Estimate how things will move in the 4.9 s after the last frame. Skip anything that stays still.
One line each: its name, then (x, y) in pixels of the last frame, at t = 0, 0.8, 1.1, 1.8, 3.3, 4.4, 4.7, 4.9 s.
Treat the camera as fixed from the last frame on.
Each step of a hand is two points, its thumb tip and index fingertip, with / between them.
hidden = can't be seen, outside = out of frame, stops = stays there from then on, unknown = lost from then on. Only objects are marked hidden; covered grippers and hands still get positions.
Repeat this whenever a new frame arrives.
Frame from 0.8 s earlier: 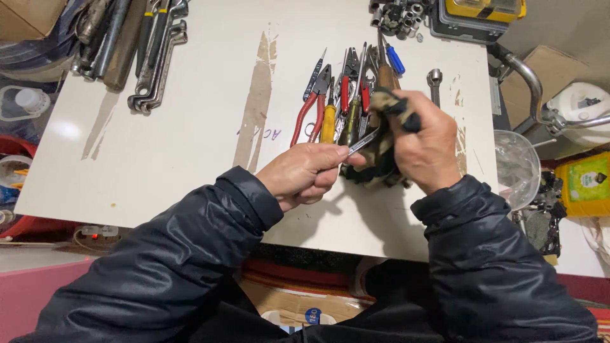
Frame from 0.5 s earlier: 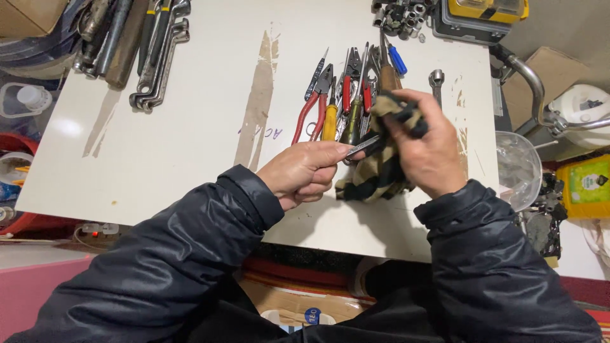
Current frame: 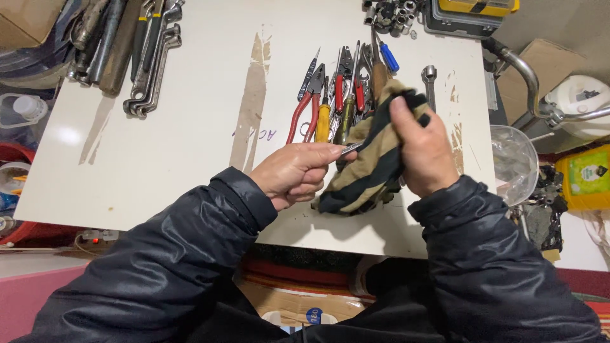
black and tan striped cloth: (374, 154) (396, 136) (369, 153) (370, 143) (364, 175) (362, 180) (369, 173) (360, 171)
left hand: (339, 150)/(352, 155) (341, 152)/(350, 148) (337, 157)/(341, 154) (335, 156)/(332, 154) (337, 163)/(328, 168) (334, 160)/(327, 164) (341, 162)/(335, 162) (337, 152)/(338, 157)
right hand: (391, 100)/(386, 105) (436, 81)/(414, 105) (364, 118)/(378, 129) (370, 149)/(374, 106) (372, 140)/(371, 114) (379, 152)/(363, 130) (382, 131)/(378, 118) (373, 136)/(370, 113)

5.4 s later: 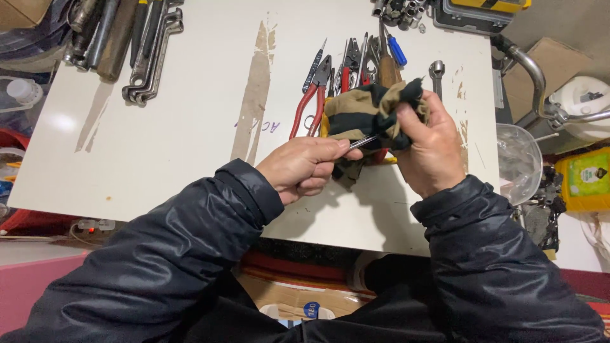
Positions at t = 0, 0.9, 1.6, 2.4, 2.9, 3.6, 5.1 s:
small silver wrench: (362, 142) (363, 132) (365, 153) (360, 147) (361, 146) (346, 145) (359, 134)
black and tan striped cloth: (369, 119) (369, 117) (381, 150) (381, 158) (379, 154) (373, 128) (394, 135)
left hand: (345, 142)/(355, 157) (348, 133)/(357, 151) (349, 153)/(351, 169) (347, 156)/(337, 167) (348, 156)/(344, 168) (343, 146)/(342, 163) (339, 144)/(333, 157)
right hand: (397, 105)/(403, 91) (394, 97)/(395, 88) (387, 122)/(386, 85) (389, 115)/(385, 107) (386, 114)/(389, 98) (384, 130)/(388, 96) (427, 94)/(413, 95)

